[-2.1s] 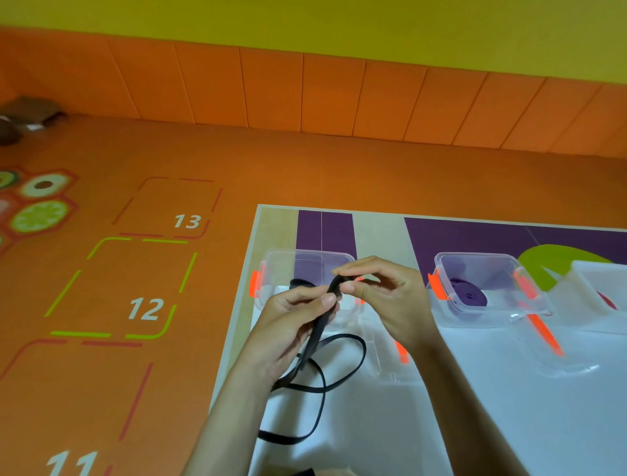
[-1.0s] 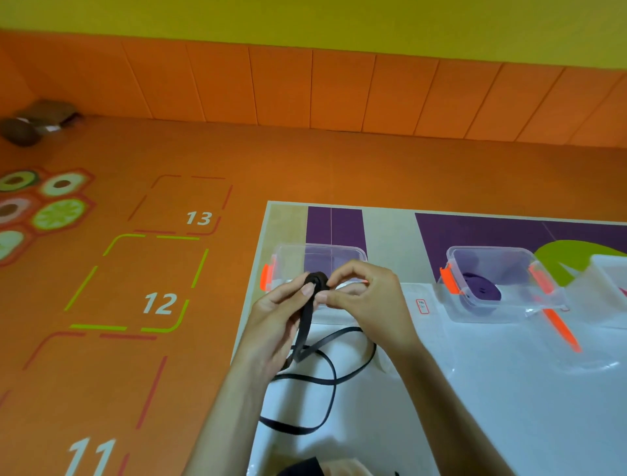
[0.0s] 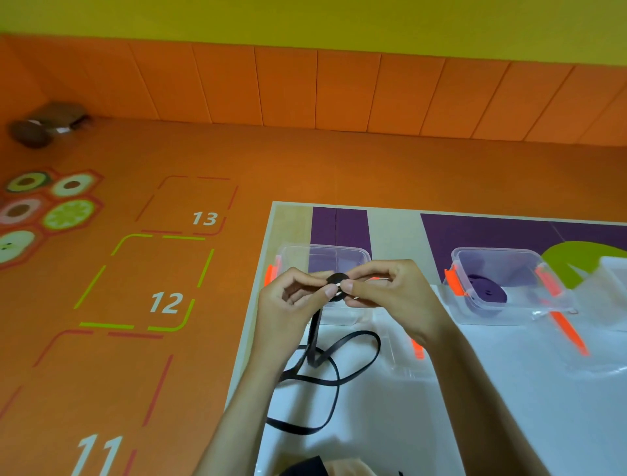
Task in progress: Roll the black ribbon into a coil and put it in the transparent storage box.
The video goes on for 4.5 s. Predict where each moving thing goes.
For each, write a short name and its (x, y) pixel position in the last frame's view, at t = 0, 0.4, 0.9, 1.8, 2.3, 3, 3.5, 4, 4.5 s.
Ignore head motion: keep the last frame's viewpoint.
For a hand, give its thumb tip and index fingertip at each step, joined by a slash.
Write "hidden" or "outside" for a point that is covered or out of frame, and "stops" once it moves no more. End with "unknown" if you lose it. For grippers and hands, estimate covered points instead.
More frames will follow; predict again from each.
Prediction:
black ribbon: (337, 287) (348, 262) (353, 262) (331, 271) (335, 264) (337, 261) (329, 264) (327, 231) (330, 238)
left hand: (333, 289)/(326, 284) (339, 266)/(338, 250) (345, 269)/(338, 258) (330, 268)/(322, 258) (325, 258)/(334, 242) (326, 264)/(327, 245) (323, 262)/(319, 246) (311, 232)/(308, 218) (318, 239)/(317, 218)
right hand: (345, 283)/(345, 278) (354, 269)/(353, 259) (365, 266)/(363, 255) (342, 275)/(341, 270) (344, 271)/(341, 258) (344, 263)/(342, 254) (345, 264)/(339, 251) (338, 245)/(339, 235) (332, 253)/(332, 240)

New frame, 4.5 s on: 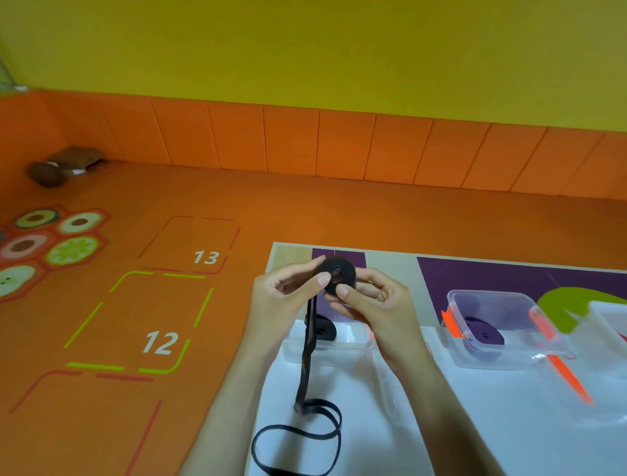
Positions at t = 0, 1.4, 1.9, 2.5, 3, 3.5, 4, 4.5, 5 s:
black ribbon: (336, 276) (346, 301) (351, 305) (341, 302) (340, 297) (352, 278) (339, 298) (346, 308) (359, 339)
left hand: (326, 276)/(325, 257) (341, 294)/(339, 278) (339, 301)/(342, 291) (333, 295)/(335, 287) (330, 292)/(336, 280) (333, 279)/(338, 258) (331, 295)/(329, 289) (336, 307)/(339, 291) (354, 336)/(358, 325)
right hand: (338, 289)/(338, 278) (352, 298)/(349, 292) (363, 296)/(357, 294) (351, 306)/(350, 296) (350, 303)/(349, 296) (369, 272)/(361, 266) (352, 299)/(347, 293) (362, 307)/(356, 296) (364, 333)/(365, 326)

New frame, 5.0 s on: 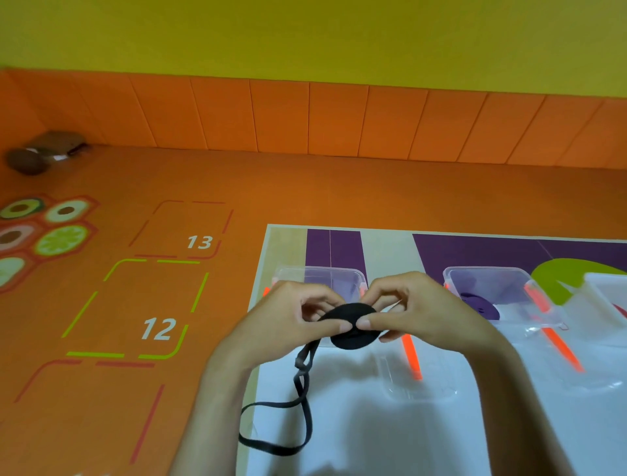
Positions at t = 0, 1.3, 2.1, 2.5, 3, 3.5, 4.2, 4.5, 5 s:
black ribbon: (352, 326) (345, 293) (346, 296) (340, 293) (338, 286) (343, 282) (333, 280) (340, 303) (337, 275)
left hand: (346, 323)/(350, 312) (327, 295)/(328, 283) (331, 302)/(332, 289) (323, 294)/(325, 281) (321, 285)/(321, 271) (322, 284)/(323, 270) (316, 280)/(315, 265) (326, 299)/(329, 286) (314, 278)/(313, 261)
right hand: (357, 319)/(358, 312) (359, 302)/(353, 291) (358, 295)/(352, 278) (352, 299)/(348, 288) (353, 283)/(351, 267) (361, 281)/(360, 266) (353, 278)/(345, 275) (356, 291)/(346, 276) (362, 275)/(356, 265)

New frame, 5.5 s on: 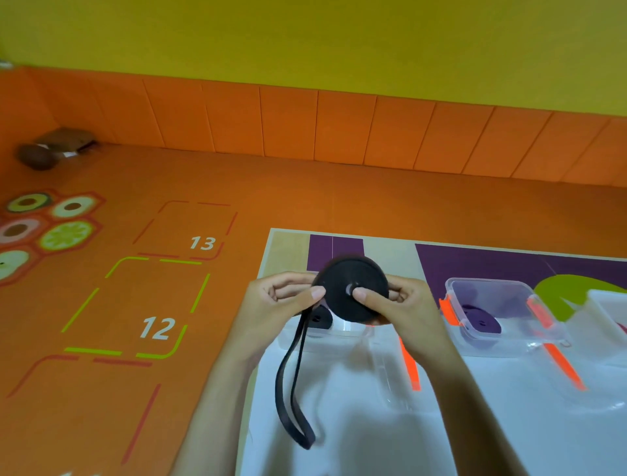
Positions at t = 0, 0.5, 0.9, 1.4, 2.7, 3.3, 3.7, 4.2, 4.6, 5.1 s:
black ribbon: (351, 290) (348, 307) (348, 334) (336, 315) (347, 295) (337, 297) (338, 288) (328, 293) (325, 313) (329, 309)
left hand: (324, 288)/(323, 275) (327, 298)/(328, 285) (338, 321)/(341, 311) (327, 310)/(330, 299) (326, 290)/(330, 276) (311, 293)/(315, 281) (312, 271)/(319, 265) (300, 271)/(295, 260) (305, 297)/(297, 282) (308, 297)/(301, 293)
right hand: (355, 292)/(352, 278) (362, 291)/(355, 291) (359, 334)/(350, 329) (341, 323)/(332, 305) (367, 283)/(361, 277) (354, 300)/(350, 291) (348, 289)/(342, 278) (347, 293)/(343, 294) (346, 317)/(336, 317) (351, 309)/(345, 303)

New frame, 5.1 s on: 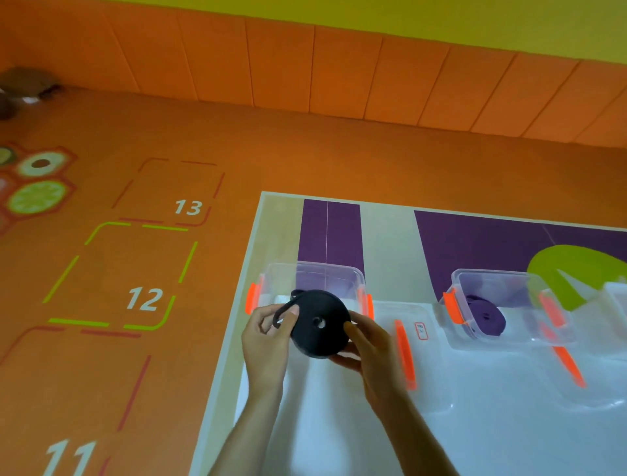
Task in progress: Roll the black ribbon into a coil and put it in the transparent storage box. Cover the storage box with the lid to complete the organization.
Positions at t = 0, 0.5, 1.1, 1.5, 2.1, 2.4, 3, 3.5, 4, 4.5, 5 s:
black ribbon: (319, 323) (316, 300) (306, 311) stops
transparent lid with orange handle: (406, 354) (406, 354) (406, 354) (406, 354) (406, 354) (405, 353) (400, 362) (436, 377) (334, 304) (307, 299) (308, 300)
left hand: (295, 310)/(287, 306) (301, 292)/(299, 279) (295, 302)/(291, 297) (298, 301)/(296, 297) (319, 315)/(318, 312) (329, 358)/(324, 330) (330, 350)/(328, 326) (326, 359)/(324, 342) (281, 302)/(271, 287) (256, 307)/(256, 295) (261, 302)/(250, 291)
right hand: (346, 324)/(339, 316) (337, 301)/(338, 302) (320, 313)/(325, 314) (321, 313)/(325, 315) (397, 324)/(391, 315) (406, 356)/(415, 349) (397, 369)/(408, 367) (430, 392)/(442, 384) (352, 312)/(352, 300) (329, 304)/(325, 285) (355, 305)/(368, 290)

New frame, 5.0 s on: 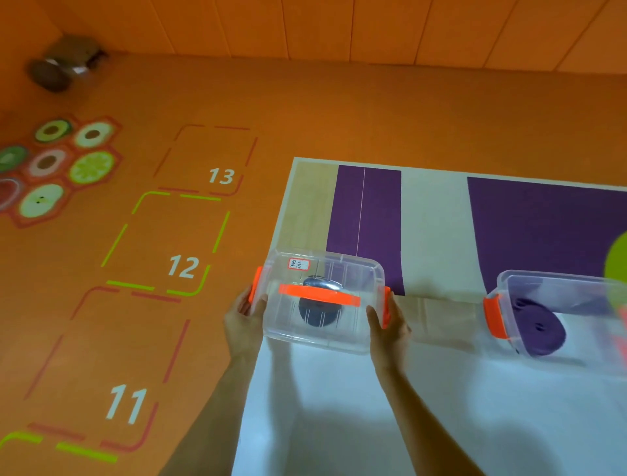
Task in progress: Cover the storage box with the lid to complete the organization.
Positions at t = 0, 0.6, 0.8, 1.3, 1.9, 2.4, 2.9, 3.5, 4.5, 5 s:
transparent lid with orange handle: outside outside outside outside outside outside outside (617, 344) (551, 312) (568, 324)
left hand: (264, 300)/(254, 287) (265, 317)/(265, 295) (317, 333)/(326, 311) (498, 395)/(502, 377) (600, 437)/(588, 413) (583, 409)/(579, 385) (557, 391)/(564, 348) (529, 382)/(524, 348) (513, 312)/(469, 304) (521, 323)/(509, 322)
right hand: (370, 309)/(387, 291) (391, 330)/(396, 304) (453, 364)/(449, 344) outside outside outside outside outside (617, 320)/outside outside

